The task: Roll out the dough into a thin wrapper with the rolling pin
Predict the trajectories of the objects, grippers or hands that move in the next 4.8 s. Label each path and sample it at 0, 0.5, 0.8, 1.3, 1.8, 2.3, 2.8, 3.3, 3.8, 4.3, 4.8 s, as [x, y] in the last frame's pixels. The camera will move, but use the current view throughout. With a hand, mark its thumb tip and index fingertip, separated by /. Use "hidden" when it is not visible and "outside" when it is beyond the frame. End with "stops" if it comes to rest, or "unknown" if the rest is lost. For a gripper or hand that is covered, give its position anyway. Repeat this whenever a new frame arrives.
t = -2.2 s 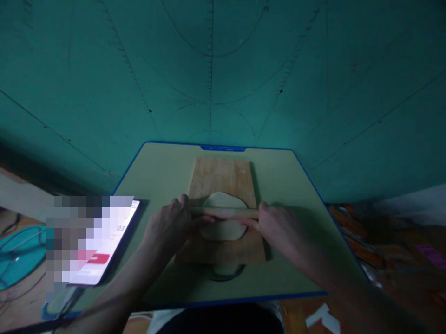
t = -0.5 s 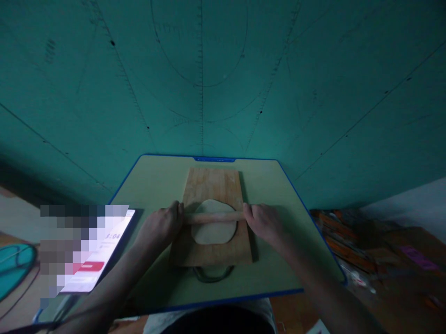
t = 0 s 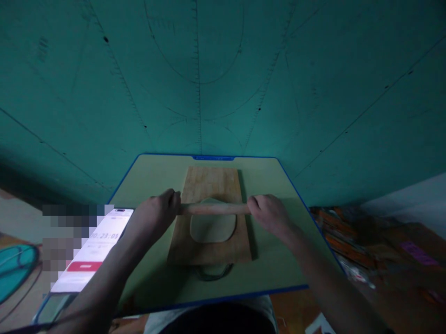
wooden rolling pin: [213, 209] [214, 217] [212, 223] [210, 219] [211, 206] [212, 208] [212, 205] [212, 203] [212, 207] [213, 201] [213, 200]
left hand: [176, 201]/[175, 208] [178, 210]/[178, 215] [174, 219]/[173, 226] [213, 211]/[210, 199] [212, 194]/[207, 190] [214, 196]/[209, 194] [213, 193]/[209, 192] [212, 187]/[209, 185] [214, 190]/[211, 190] [212, 187]/[211, 184] [212, 184]/[208, 180]
right hand: [253, 205]/[249, 209] [249, 211]/[244, 214] [248, 216]/[248, 223] [222, 212]/[220, 197] [222, 194]/[221, 185] [222, 194]/[221, 187] [222, 191]/[221, 183] [223, 189]/[221, 180] [221, 191]/[220, 184] [223, 188]/[221, 179] [224, 186]/[222, 177]

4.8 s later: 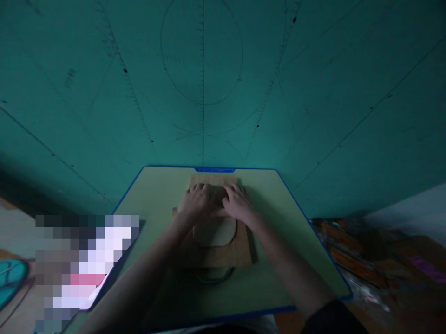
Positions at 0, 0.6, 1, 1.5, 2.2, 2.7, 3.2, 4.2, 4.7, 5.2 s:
wooden rolling pin: [214, 212] [214, 234] [213, 214] [214, 213] [214, 211] [214, 213] [214, 227] [212, 240] [212, 242] [212, 244]
left hand: [213, 195]/[209, 192] [213, 232]/[206, 211] [210, 196]/[204, 196] [209, 195]/[203, 197] [206, 195]/[202, 195] [206, 194]/[202, 196] [207, 222]/[204, 212] [197, 258]/[204, 230] [195, 272]/[205, 237] [202, 265]/[203, 240]
right hand: [225, 197]/[223, 188] [224, 230]/[225, 211] [222, 197]/[224, 189] [224, 197]/[224, 194] [227, 197]/[225, 189] [226, 198]/[224, 191] [222, 226]/[222, 211] [232, 252]/[224, 226] [233, 260]/[225, 233] [227, 264]/[225, 236]

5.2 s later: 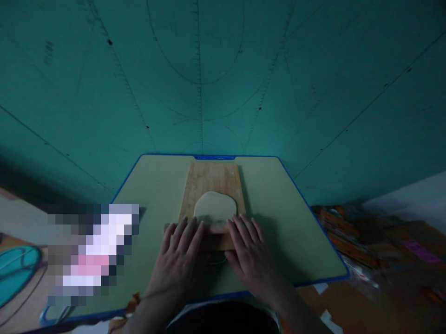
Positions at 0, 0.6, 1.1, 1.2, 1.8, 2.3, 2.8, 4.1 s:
wooden rolling pin: [213, 228] [212, 228] [215, 219] [215, 219] [215, 214] [215, 214] [215, 215] [213, 228]
left hand: [204, 247]/[204, 224] [203, 229]/[202, 215] [201, 214]/[202, 204] [202, 215]/[201, 203] [207, 202]/[204, 191] [206, 203]/[204, 195] [206, 205]/[204, 196] [197, 244]/[203, 217]
right hand: [228, 247]/[225, 220] [229, 251]/[226, 224] [227, 197]/[224, 189] [228, 196]/[225, 190] [229, 196]/[227, 182] [228, 201]/[226, 185] [229, 202]/[225, 189] [228, 227]/[224, 210]

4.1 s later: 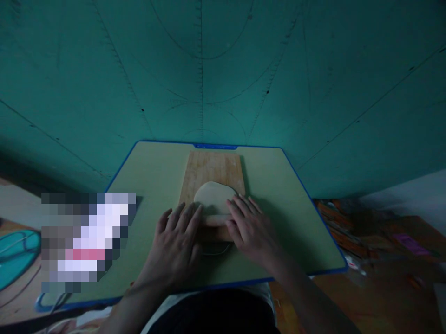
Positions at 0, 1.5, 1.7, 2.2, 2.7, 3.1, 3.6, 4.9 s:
wooden rolling pin: [213, 221] [217, 208] [216, 206] [215, 208] [215, 213] [216, 212] [215, 205] [217, 205]
left hand: [196, 237]/[203, 209] [213, 209]/[206, 191] [213, 207]/[207, 187] [207, 211]/[205, 188] [207, 211]/[206, 193] [209, 212]/[205, 191] [205, 208]/[205, 192] [219, 206]/[205, 187]
right hand: [228, 220]/[225, 203] [220, 213]/[221, 186] [219, 211]/[221, 184] [223, 212]/[222, 187] [221, 211]/[220, 189] [221, 213]/[222, 189] [218, 209]/[223, 186] [225, 210]/[219, 187]

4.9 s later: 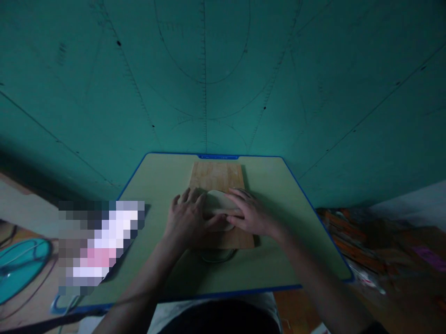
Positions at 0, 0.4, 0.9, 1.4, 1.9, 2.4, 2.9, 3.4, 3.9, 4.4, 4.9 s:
left hand: [221, 213]/[208, 195] [214, 215]/[210, 197] [215, 214]/[212, 198] [215, 215]/[211, 199] [215, 214]/[211, 198] [216, 214]/[211, 200] [215, 214]/[210, 199] [213, 213]/[209, 201] [213, 215]/[209, 203] [213, 213]/[208, 202] [195, 202]/[196, 200]
right hand: [227, 217]/[221, 195] [225, 214]/[224, 192] [222, 214]/[223, 193] [221, 215]/[224, 193] [228, 214]/[222, 193] [225, 214]/[223, 194] [226, 208]/[226, 191] [282, 201]/[285, 202] [365, 221]/[364, 224] [347, 225]/[351, 224] [285, 212]/[281, 203]

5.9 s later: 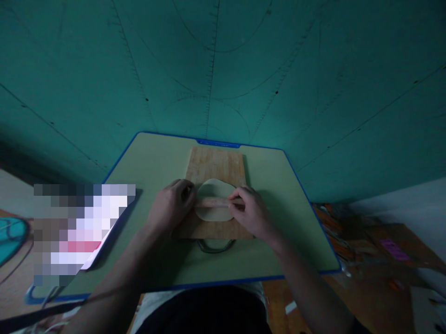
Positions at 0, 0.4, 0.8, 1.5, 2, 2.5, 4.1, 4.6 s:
right hand: [233, 203]/[231, 204] [230, 204]/[231, 204] [227, 204]/[231, 204] [223, 203]/[231, 202] [268, 197]/[271, 196] [331, 198]/[333, 200] unknown

